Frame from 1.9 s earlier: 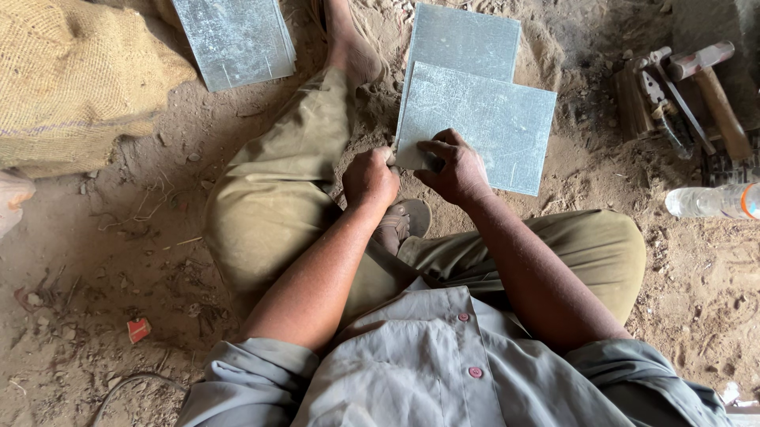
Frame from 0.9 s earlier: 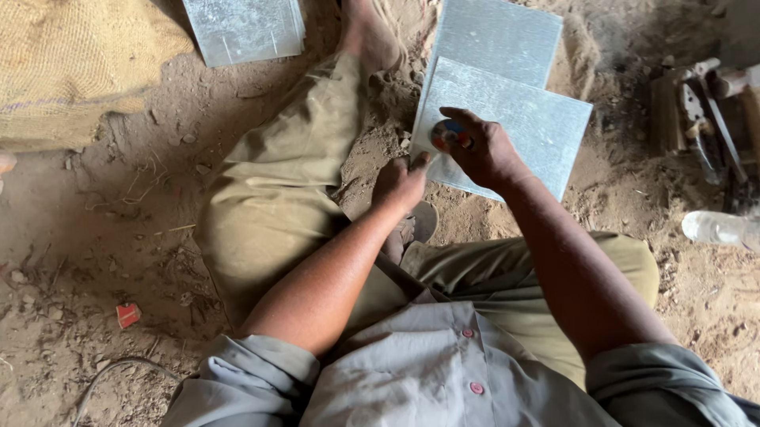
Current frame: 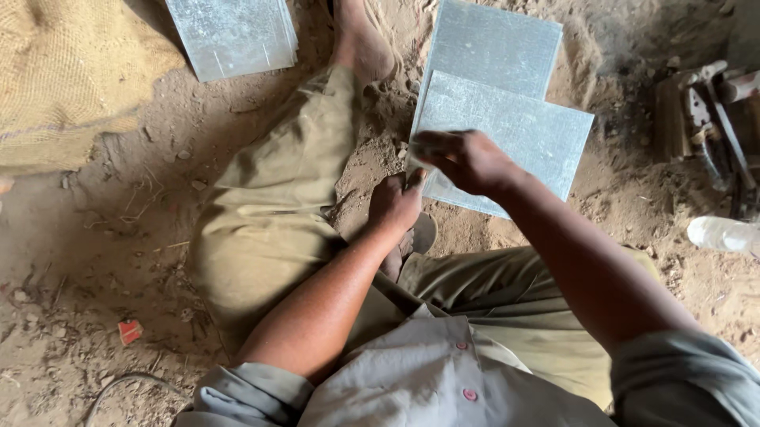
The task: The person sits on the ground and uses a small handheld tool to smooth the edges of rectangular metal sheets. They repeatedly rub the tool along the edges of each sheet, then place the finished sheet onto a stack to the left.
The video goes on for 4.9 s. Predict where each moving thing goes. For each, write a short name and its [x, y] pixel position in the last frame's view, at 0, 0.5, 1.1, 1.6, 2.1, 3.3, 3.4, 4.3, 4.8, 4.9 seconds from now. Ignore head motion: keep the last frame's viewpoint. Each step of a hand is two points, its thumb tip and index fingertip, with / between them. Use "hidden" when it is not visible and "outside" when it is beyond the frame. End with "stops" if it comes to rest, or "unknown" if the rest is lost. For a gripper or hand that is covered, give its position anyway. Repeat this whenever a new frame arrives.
small orange and blue abrasive disc: [425, 148] [467, 179] [461, 174] [459, 177] [460, 177] [459, 178] [461, 178] [430, 162] [502, 200] [497, 221]
small square metal template: [419, 170] [427, 185] stops
left hand: [422, 170]/[416, 196] [425, 172]/[423, 186] [426, 174]/[424, 180] [424, 171]/[418, 185] [424, 173]/[419, 184] [425, 174]/[420, 185] [425, 174]/[420, 187] [425, 172]/[417, 195] [428, 173]/[415, 189] [436, 178]/[411, 180]
right hand: [423, 159]/[412, 139] [457, 173]/[473, 156] [452, 174]/[464, 161] [448, 174]/[462, 158] [450, 175]/[465, 156] [450, 178]/[463, 160] [452, 178]/[466, 159] [426, 156]/[423, 141] [492, 202]/[493, 184] [493, 219]/[492, 207]

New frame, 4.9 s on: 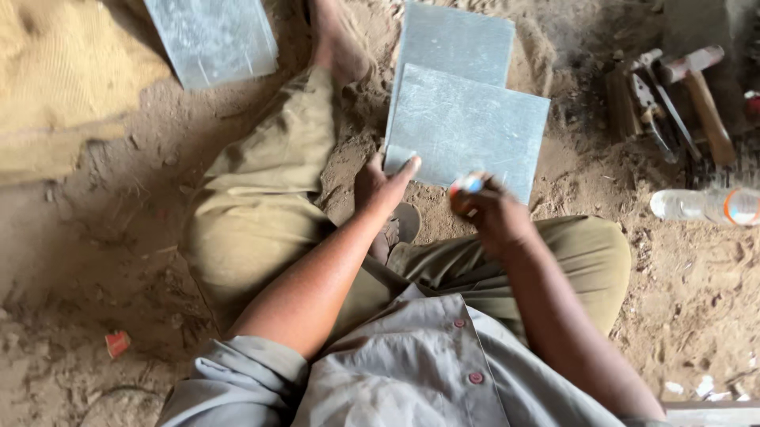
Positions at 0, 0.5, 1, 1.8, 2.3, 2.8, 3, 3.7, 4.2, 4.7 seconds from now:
rectangular galvanized metal sheet: [467, 133] [479, 142] [460, 129] [448, 109] [447, 97] stops
small orange and blue abrasive disc: [468, 189] [492, 178] [515, 168] hidden hidden hidden hidden [429, 161] [422, 165] [425, 167]
left hand: [409, 155]/[387, 161] [382, 157]/[384, 168] [383, 162]/[384, 168] [394, 162]/[396, 170] [394, 164]/[394, 170] [390, 160]/[388, 165] [391, 157]/[388, 168] [371, 165]/[370, 153] [378, 172]/[377, 166] [378, 169]/[378, 165]
right hand: [464, 186]/[462, 176] [467, 180]/[465, 189] [492, 149]/[495, 153] [410, 200]/[426, 153] [418, 202]/[429, 165] [412, 198]/[422, 163] [416, 191]/[422, 160] [411, 178]/[417, 149] [404, 181]/[410, 145] [404, 177]/[411, 148]

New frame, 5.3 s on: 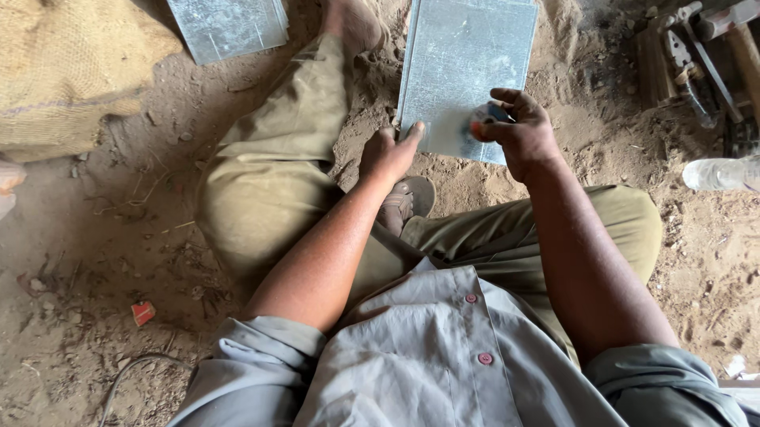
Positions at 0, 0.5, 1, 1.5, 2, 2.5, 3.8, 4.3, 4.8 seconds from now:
rectangular galvanized metal sheet: [468, 78] [468, 78] [468, 78] [468, 78] [468, 78] [468, 78] [473, 130] [478, 108] [481, 102]
small orange and blue abrasive disc: [487, 122] [433, 98] [427, 92] [448, 108] [450, 126] [442, 164] [554, 183] [497, 160] [437, 136]
small square metal template: [413, 133] [415, 132] [414, 128] [416, 130] [419, 132] [418, 139] [398, 137] [418, 140] [414, 134]
left hand: [422, 125]/[398, 136] [419, 121]/[415, 151] [417, 123]/[415, 151] [421, 121]/[416, 141] [419, 126]/[409, 138] [421, 125]/[406, 139] [390, 131]/[394, 132] [410, 136]/[412, 142] [385, 155]/[386, 146]
right hand: [480, 123]/[490, 96] [433, 107]/[428, 79] [417, 94]/[406, 79] [442, 112]/[438, 89] [442, 122]/[455, 97] [435, 157]/[443, 134] [535, 161]/[533, 164] [424, 166]/[434, 123] [415, 158]/[423, 122]

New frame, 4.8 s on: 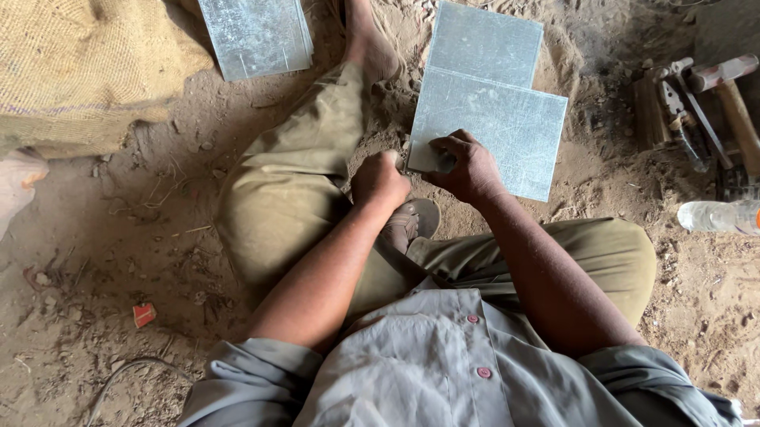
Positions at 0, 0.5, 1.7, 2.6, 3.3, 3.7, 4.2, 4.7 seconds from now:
small orange and blue abrasive disc: [446, 159] [443, 164] [461, 159] [427, 124] [429, 128] [448, 160] [446, 180] [461, 162]
small square metal template: [424, 157] [417, 158] [421, 155] [420, 152] [416, 150] [422, 153] [423, 157] [447, 160]
left hand: [395, 175]/[397, 166] [402, 172]/[398, 164] [401, 167]/[395, 147] [426, 147]/[418, 169] [425, 148]/[415, 171] [427, 150]/[413, 169] [425, 153]/[416, 174] [412, 131]/[396, 138]
right hand: [424, 179]/[433, 145] [424, 181]/[432, 143] [457, 163]/[455, 133] [420, 133]/[415, 106] [429, 131]/[421, 112] [436, 161]/[452, 141] [437, 181]/[445, 162] [439, 162]/[447, 145]

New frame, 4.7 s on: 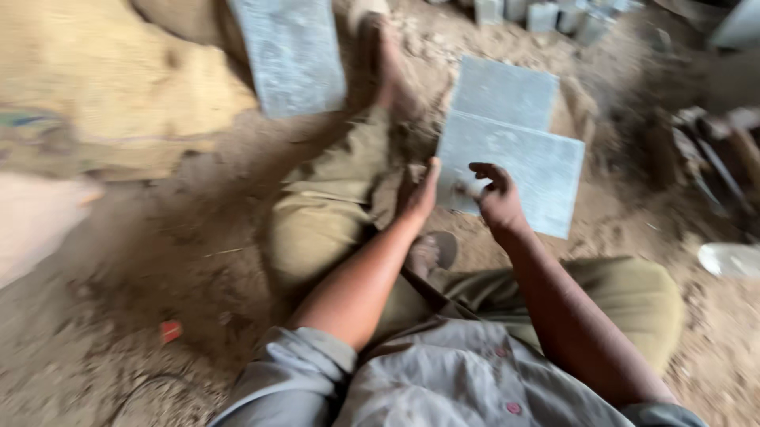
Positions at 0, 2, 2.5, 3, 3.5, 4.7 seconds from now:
rectangular galvanized metal sheet: [508, 173] outside [315, 2] [327, 43] stops
small orange and blue abrasive disc: [481, 190] hidden hidden hidden hidden [545, 222]
small square metal template: [468, 187] hidden hidden hidden [629, 218] [538, 188]
left hand: [436, 159]/[419, 165] [280, 16]/outside [293, 29]/outside [318, 72]/[303, 49] [372, 122]/[364, 102] [449, 179]/[439, 161]

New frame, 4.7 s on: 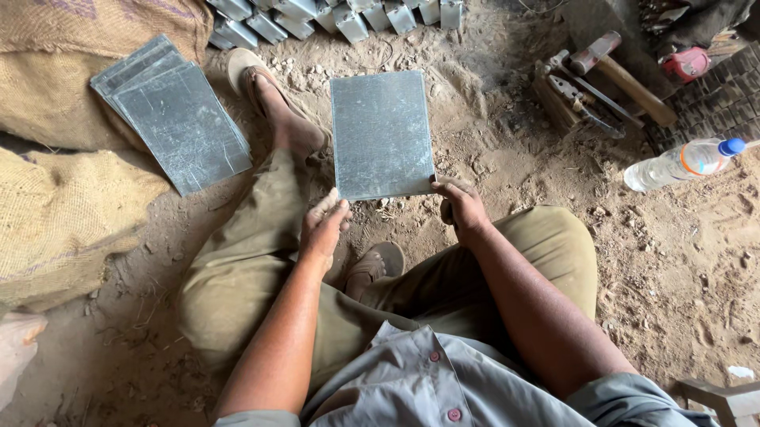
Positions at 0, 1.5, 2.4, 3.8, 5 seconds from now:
left hand: [345, 203]/[337, 189] [357, 206]/[336, 187] stops
right hand: [438, 185]/[434, 180] [425, 192]/[430, 176] [429, 192]/[434, 176] [427, 196]/[428, 179] [420, 192]/[427, 175]

